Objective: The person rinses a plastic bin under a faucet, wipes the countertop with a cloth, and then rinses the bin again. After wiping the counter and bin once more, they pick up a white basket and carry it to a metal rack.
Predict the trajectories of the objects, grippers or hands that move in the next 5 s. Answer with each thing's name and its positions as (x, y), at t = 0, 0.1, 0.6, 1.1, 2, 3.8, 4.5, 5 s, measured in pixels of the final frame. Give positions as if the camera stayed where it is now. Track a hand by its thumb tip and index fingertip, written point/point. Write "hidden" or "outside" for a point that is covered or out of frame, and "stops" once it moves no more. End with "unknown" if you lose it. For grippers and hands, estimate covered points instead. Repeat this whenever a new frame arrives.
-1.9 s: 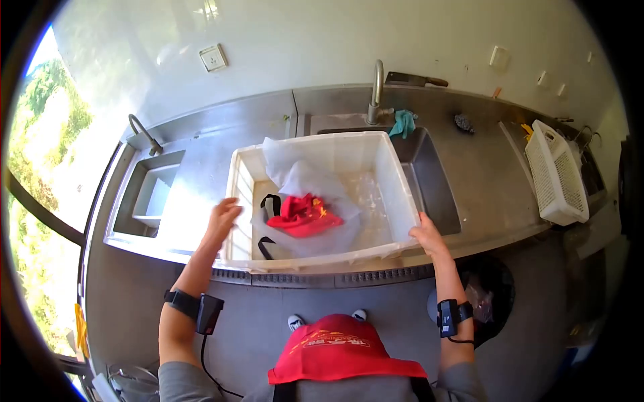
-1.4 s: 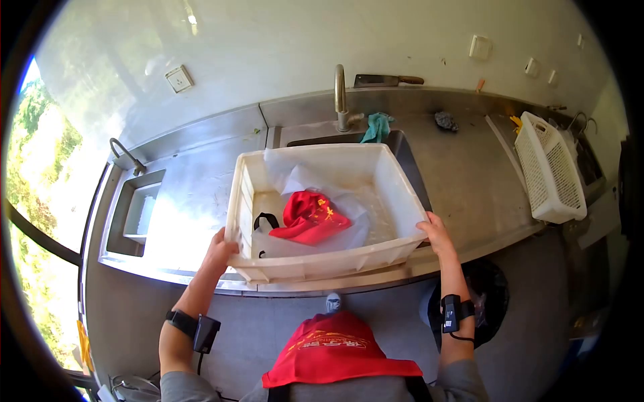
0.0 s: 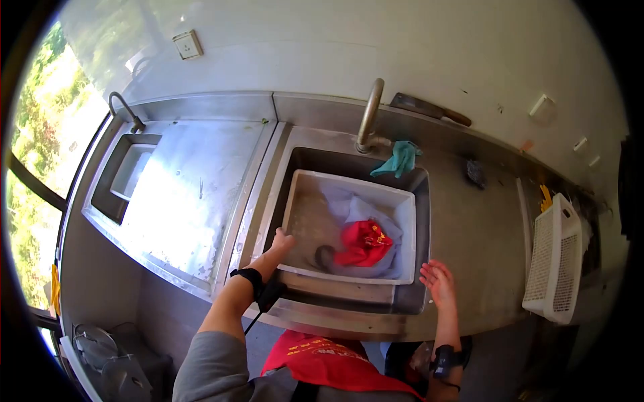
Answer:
left hand: (293, 240)/(283, 231) (298, 238)/(288, 226) (257, 306)/(256, 299) (235, 351)/(235, 345) (244, 337)/(245, 333) unknown
right hand: (436, 268)/(432, 262) (432, 265)/(428, 259) (418, 183)/(413, 178) (385, 140)/(384, 137) (394, 147)/(394, 142) (393, 138)/(390, 141) (377, 208)/(377, 216) (377, 234)/(370, 235)

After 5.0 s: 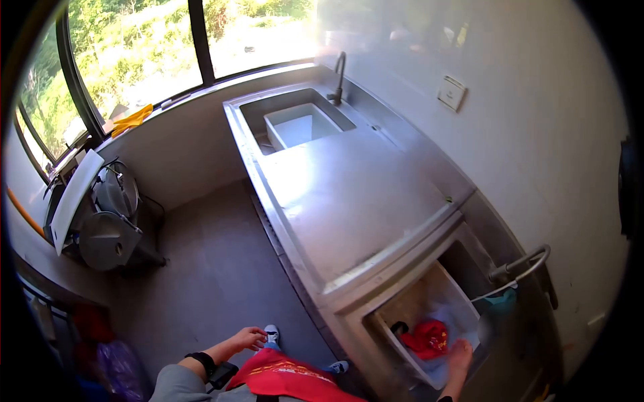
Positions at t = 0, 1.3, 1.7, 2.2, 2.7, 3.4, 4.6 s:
white plastic bin: (302, 129) (302, 129) (302, 129) (304, 127) (304, 127) (284, 123) (283, 112)
left hand: (262, 336)/(266, 335) (247, 106)/(251, 105) (266, 121)/(275, 119) (271, 129)/(274, 131) (271, 129)/(271, 131) (252, 125)/(253, 128) (256, 112)/(260, 116)
right hand: (468, 343)/(463, 340) (285, 126)/(283, 128) (280, 134)/(286, 138) (285, 147)/(286, 146) (284, 147)/(284, 147) (264, 144)/(264, 142) (269, 130)/(268, 130)

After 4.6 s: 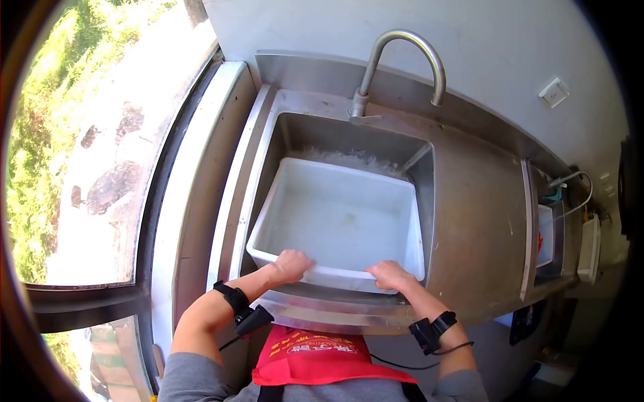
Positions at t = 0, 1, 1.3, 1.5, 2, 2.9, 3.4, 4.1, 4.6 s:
white plastic bin: (337, 223) (340, 220) (342, 221) (344, 224) (344, 232) (343, 227) (348, 216) (384, 193) (381, 190)
left hand: (297, 269)/(309, 265) (301, 244)/(304, 243) (305, 242)/(306, 240) (306, 239)/(307, 235) (306, 237)/(308, 227) (266, 227)/(247, 218) (287, 184)/(262, 166) (440, 163)/(391, 87) (418, 192)/(379, 124)
right hand: (380, 279)/(366, 276) (384, 263)/(376, 258) (386, 260)/(386, 250) (387, 257)/(390, 248) (387, 256)/(391, 244) (400, 227)/(403, 216) (409, 233)/(415, 230) (450, 241)/(441, 236) (441, 240)/(435, 235)

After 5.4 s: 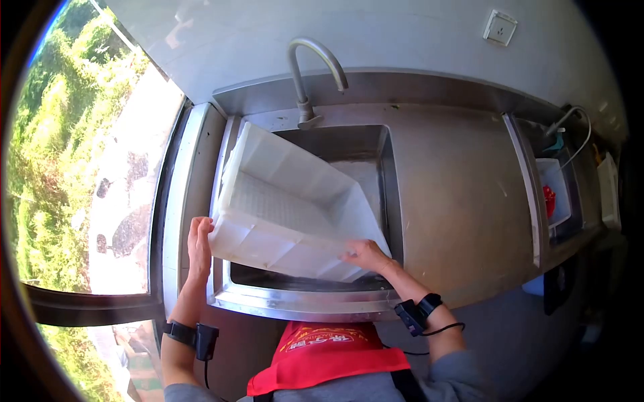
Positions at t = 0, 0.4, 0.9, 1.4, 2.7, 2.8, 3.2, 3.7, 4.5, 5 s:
white plastic bin: (297, 208) (300, 206) (312, 204) (302, 209) (291, 199) (294, 202) (355, 178) (333, 181) (239, 198) (241, 190)
left hand: (205, 219)/(211, 221) (236, 231)/(227, 217) (242, 240)/(237, 228) (242, 241)/(240, 224) (187, 223)/(190, 187) (185, 231)/(187, 194) (245, 242)/(240, 209) (220, 224)/(219, 190) (176, 87)/(196, 90) (298, 29)/(285, 54)
right hand: (341, 257)/(346, 247) (342, 266)/(338, 256) (345, 260)/(339, 247) (313, 128)/(323, 110) (385, 244)/(385, 225) (396, 234)/(395, 211) (466, 226)/(472, 167) (437, 242)/(451, 198) (338, 263)/(335, 243) (326, 268)/(320, 250)

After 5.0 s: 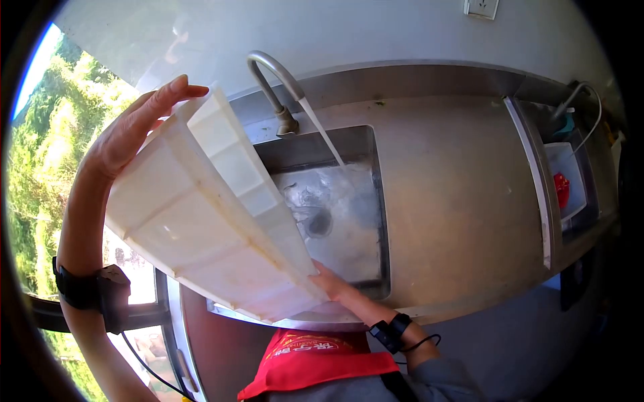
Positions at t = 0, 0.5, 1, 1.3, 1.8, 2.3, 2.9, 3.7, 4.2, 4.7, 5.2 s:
white plastic bin: (211, 211) (256, 207) (277, 224) (278, 225) (298, 224) (313, 234) stops
left hand: (176, 81)/(198, 93) (181, 171)/(177, 150) (213, 237)/(205, 212) (226, 243)/(218, 222) (239, 239)/(230, 220) (279, 283)/(289, 268) (338, 281)/(337, 268) (560, 261)/(556, 267) (577, 230)/(575, 222) (569, 228)/(564, 217) (575, 256)/(572, 252)
right hand: (306, 279)/(303, 260) (355, 253)/(360, 233) (360, 254)/(364, 235) (368, 281)/(370, 267) (384, 330)/(387, 318) (410, 350)/(413, 340) (470, 379)/(475, 371) (547, 338)/(547, 332) (607, 285)/(605, 283) (619, 178)/(615, 173) (579, 123)/(578, 116)

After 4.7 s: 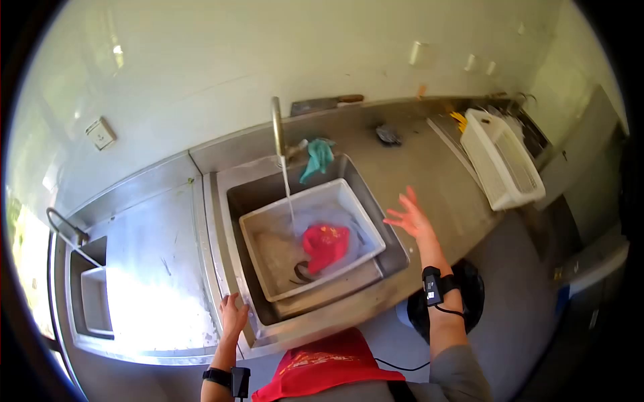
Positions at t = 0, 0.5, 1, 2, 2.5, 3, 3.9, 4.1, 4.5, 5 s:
teal cloth: (318, 158) (317, 157) (346, 176) (205, 291) (185, 275) (175, 280) (150, 284) stops
left hand: (244, 307)/(234, 295) (252, 343)/(242, 337) (250, 351)/(241, 346) outside (94, 350)/(92, 345) (100, 334)/(104, 327) (103, 331)/(109, 325) (105, 339)/(113, 332) stops
right hand: (403, 197)/(408, 188) (318, 153)/(329, 142) (357, 165)/(347, 168) (179, 302)/(188, 279) (162, 272)/(164, 256) (154, 278)/(158, 265) (131, 284)/(135, 273) unknown

